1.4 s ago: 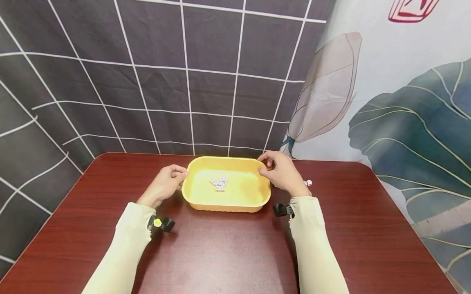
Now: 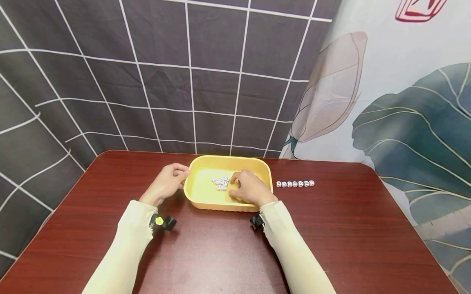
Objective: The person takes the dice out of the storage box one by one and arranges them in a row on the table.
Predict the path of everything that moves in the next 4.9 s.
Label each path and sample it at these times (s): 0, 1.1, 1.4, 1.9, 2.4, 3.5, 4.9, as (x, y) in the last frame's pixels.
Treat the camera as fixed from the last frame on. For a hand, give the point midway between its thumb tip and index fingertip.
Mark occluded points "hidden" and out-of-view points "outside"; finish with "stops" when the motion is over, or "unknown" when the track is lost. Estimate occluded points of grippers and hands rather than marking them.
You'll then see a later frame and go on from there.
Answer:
small white die: (224, 188) (225, 188) (229, 186) (236, 179) (243, 175) (263, 166) (293, 165)
right hand: (233, 190) (230, 191) (233, 189) (240, 183) (248, 179) (269, 171) (299, 169)

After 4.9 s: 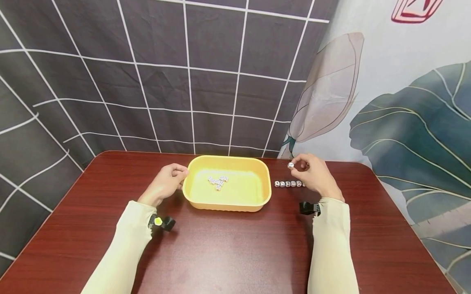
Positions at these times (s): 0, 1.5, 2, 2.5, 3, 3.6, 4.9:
small white die: (291, 165) (316, 174) (317, 181) stops
right hand: (297, 169) (322, 178) (322, 184) (321, 186) (321, 187) (317, 176) (279, 163)

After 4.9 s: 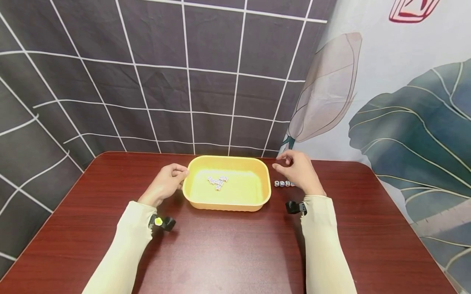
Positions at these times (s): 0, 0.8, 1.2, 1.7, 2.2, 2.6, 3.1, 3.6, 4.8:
small white die: (225, 180) (225, 180) (225, 180) (225, 180) (225, 180) (225, 181) (225, 184) (229, 181) (246, 168)
right hand: (279, 163) (255, 168) (244, 172) (234, 178) (230, 183) (229, 185) (229, 187) (233, 185) (250, 171)

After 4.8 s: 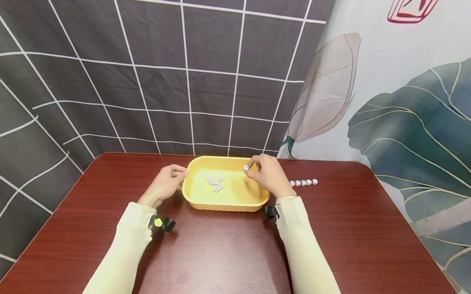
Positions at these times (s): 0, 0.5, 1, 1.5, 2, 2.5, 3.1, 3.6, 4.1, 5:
small white die: (246, 168) (256, 164) (270, 162) (280, 161) (291, 161) (304, 163) (318, 167) (324, 176) (320, 180) (312, 181)
right hand: (250, 171) (261, 168) (273, 164) (284, 165) (294, 165) (308, 165) (323, 169) (329, 177) (327, 183) (317, 183)

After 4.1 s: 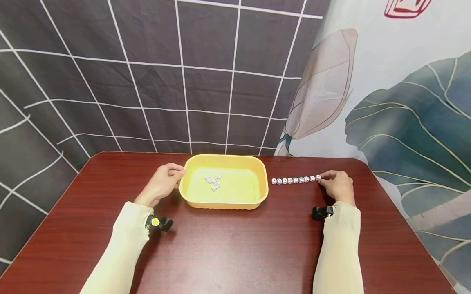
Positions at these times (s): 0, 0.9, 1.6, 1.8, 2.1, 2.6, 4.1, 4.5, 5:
small white die: (313, 178) (305, 179) stops
small white die: (318, 177) (309, 179) stops
right hand: (324, 180) (315, 181) (312, 181) (313, 179) (309, 173) (295, 165) (243, 171) (230, 177) (224, 182)

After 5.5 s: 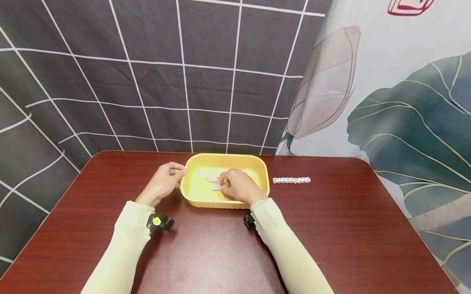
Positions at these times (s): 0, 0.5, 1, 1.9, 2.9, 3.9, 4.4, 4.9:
small white die: (219, 187) (221, 186) (225, 181) (240, 171) (258, 165) (277, 163) (288, 161) (299, 162)
right hand: (223, 188) (224, 188) (228, 184) (243, 174) (263, 168) (282, 165) (293, 164) (304, 164)

